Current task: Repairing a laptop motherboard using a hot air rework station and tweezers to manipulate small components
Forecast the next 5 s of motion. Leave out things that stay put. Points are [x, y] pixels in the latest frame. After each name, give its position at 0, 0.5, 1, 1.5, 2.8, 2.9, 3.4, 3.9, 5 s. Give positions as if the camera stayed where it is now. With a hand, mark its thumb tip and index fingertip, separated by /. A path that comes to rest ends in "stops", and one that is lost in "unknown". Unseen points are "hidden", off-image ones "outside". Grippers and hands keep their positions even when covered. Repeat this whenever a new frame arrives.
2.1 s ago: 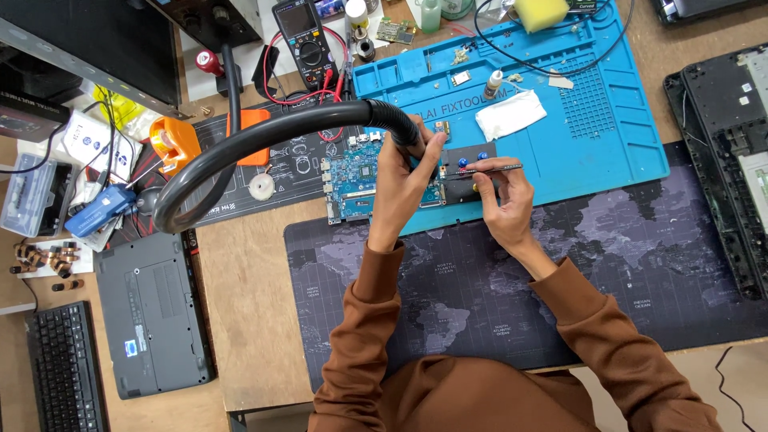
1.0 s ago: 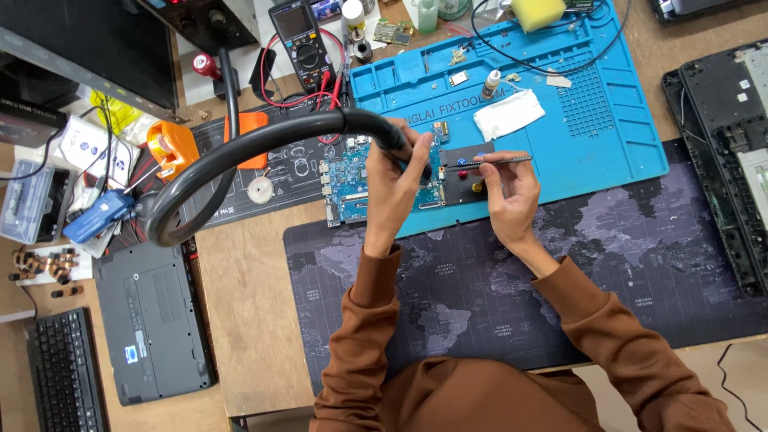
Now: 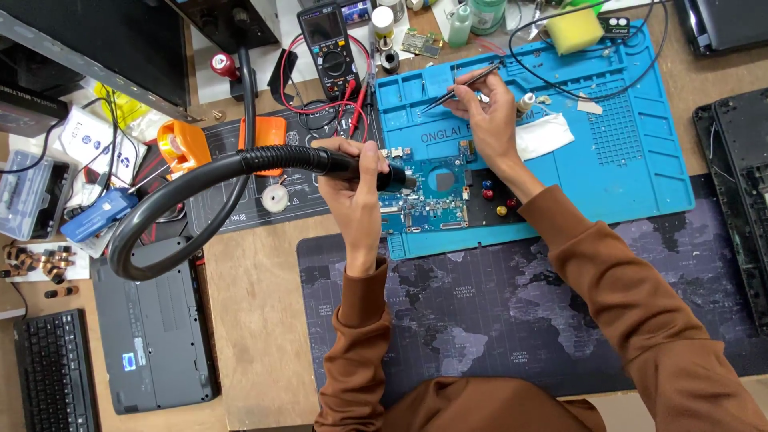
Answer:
black hot air gun with hose: [354, 169] [353, 168] [352, 173] [372, 188] [438, 170] [436, 169] [425, 171] [424, 174] [436, 171]
metal tweezers: [461, 88] [461, 89] [463, 90] [527, 162] [510, 202] [510, 201] [530, 196] [528, 194] [509, 203]
left hand: [371, 145]/[356, 153] [370, 146]/[356, 154] [370, 150]/[355, 159] [386, 159]/[374, 172] [466, 167]/[460, 170] [465, 166]/[459, 170] [449, 162]/[444, 167] [453, 166]/[445, 170] [465, 165]/[460, 169]
right hand: [457, 86]/[457, 82] [455, 87]/[457, 84] [460, 89]/[460, 84] [522, 162]/[519, 158] [500, 201]/[500, 197] [500, 200]/[500, 198] [545, 194]/[536, 191] [544, 193]/[537, 186] [500, 200]/[497, 196]

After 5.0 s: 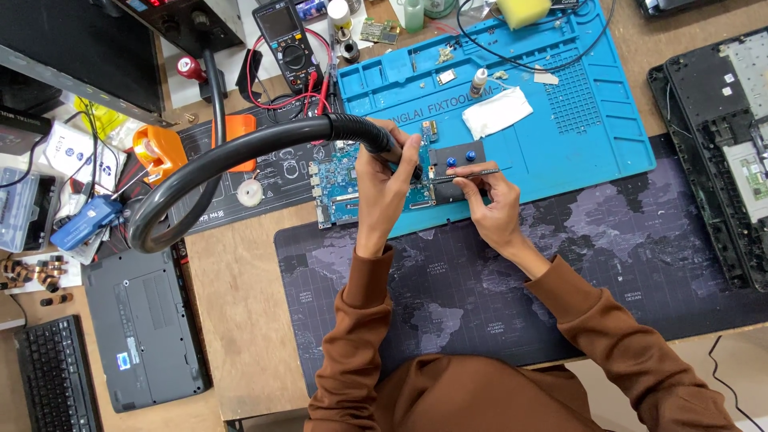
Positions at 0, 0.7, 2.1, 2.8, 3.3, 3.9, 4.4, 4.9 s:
black hot air gun with hose: [385, 146] [383, 147] [310, 87] [312, 93] [304, 115] [342, 164] [359, 164] [389, 146]
metal tweezers: [467, 175] [466, 174] [417, 73] [415, 76] [425, 80] [461, 156] [480, 158] [477, 170]
left hand: [413, 138]/[407, 142] [409, 138]/[404, 142] [319, 69]/[309, 70] [323, 75]/[310, 76] [316, 96]/[302, 99] [365, 147]/[350, 146] [380, 150]/[367, 149] [414, 145]/[405, 139]
right hand: [458, 173]/[455, 169] [458, 174]/[455, 169] [414, 71]/[413, 66] [412, 73]/[411, 68] [428, 76]/[427, 71] [476, 150]/[465, 150] [483, 157]/[482, 150] [472, 170]/[470, 170]

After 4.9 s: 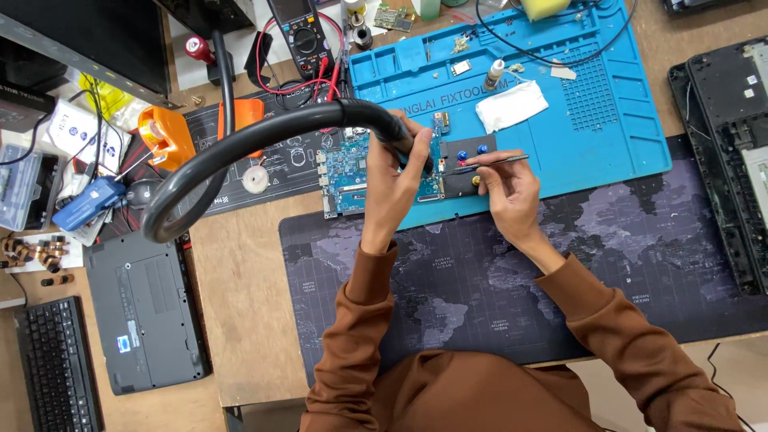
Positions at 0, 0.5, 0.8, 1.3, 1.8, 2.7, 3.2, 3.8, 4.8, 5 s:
black hot air gun with hose: [400, 136] [401, 135] [400, 136] [399, 138] [387, 137] [370, 145] [374, 143] [393, 138] stops
metal tweezers: [487, 164] [477, 167] [475, 168] [475, 167] [473, 178] [480, 170] [478, 174] [483, 172] [475, 175] [474, 175]
left hand: [425, 135]/[417, 129] [425, 133]/[421, 136] [423, 136]/[419, 137] [421, 139]/[418, 138] [417, 135]/[412, 133] [390, 133]/[384, 130] [394, 136]/[388, 132] [420, 136]/[413, 134] stops
right hand: [482, 164]/[480, 163] [474, 165]/[468, 164] [473, 167]/[466, 164] [471, 168]/[467, 164] [462, 177]/[462, 173] [472, 171]/[474, 170] [496, 167]/[482, 163] [475, 172]/[478, 170] [466, 173]/[465, 170] [466, 173]/[465, 170]

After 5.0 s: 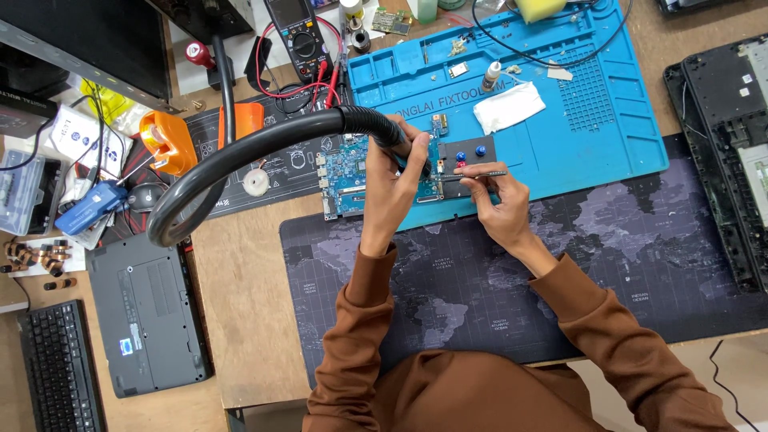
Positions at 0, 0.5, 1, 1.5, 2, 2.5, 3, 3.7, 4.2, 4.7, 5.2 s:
metal tweezers: [473, 175] [472, 175] [475, 175] [479, 160] [478, 164] [476, 164] [476, 164] [475, 165] [475, 166] [467, 167] [467, 167]
right hand: [465, 173]/[464, 171] [464, 173]/[463, 170] [469, 174]/[468, 171] [478, 160]/[475, 158] [475, 165]/[471, 163] [471, 166]/[468, 165] [472, 166]/[469, 164] [470, 166]/[468, 165] [468, 166]/[466, 165] [461, 169]/[458, 167] [459, 169]/[457, 166]

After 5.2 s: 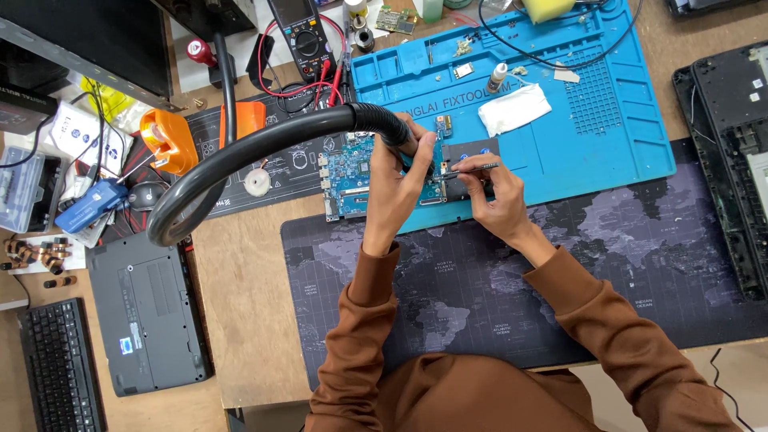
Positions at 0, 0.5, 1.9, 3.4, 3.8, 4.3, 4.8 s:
metal tweezers: [472, 170] [472, 168] [476, 168] [492, 155] [494, 151] [490, 158] [492, 158]
left hand: [428, 136]/[425, 138] [427, 136]/[424, 137] [429, 138]/[426, 140] [427, 138]/[425, 138] [428, 131]/[422, 135] [430, 139]/[429, 143] [445, 143]/[443, 142]
right hand: [464, 172]/[461, 169] [463, 170]/[462, 169] [468, 169]/[465, 167] [494, 155]/[489, 153] stops

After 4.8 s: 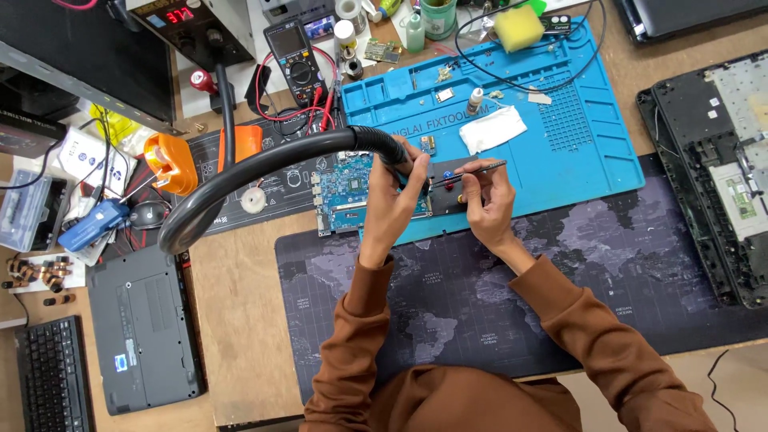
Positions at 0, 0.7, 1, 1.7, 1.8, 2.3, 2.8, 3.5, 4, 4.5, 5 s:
right hand: [469, 173]/[466, 172] [469, 173]/[466, 172] [469, 173]/[467, 172] [468, 176]/[466, 175] [468, 175]/[466, 173] [468, 175]/[465, 173] [468, 175]/[464, 173] [460, 177]/[458, 177] [453, 182]/[451, 181] stops

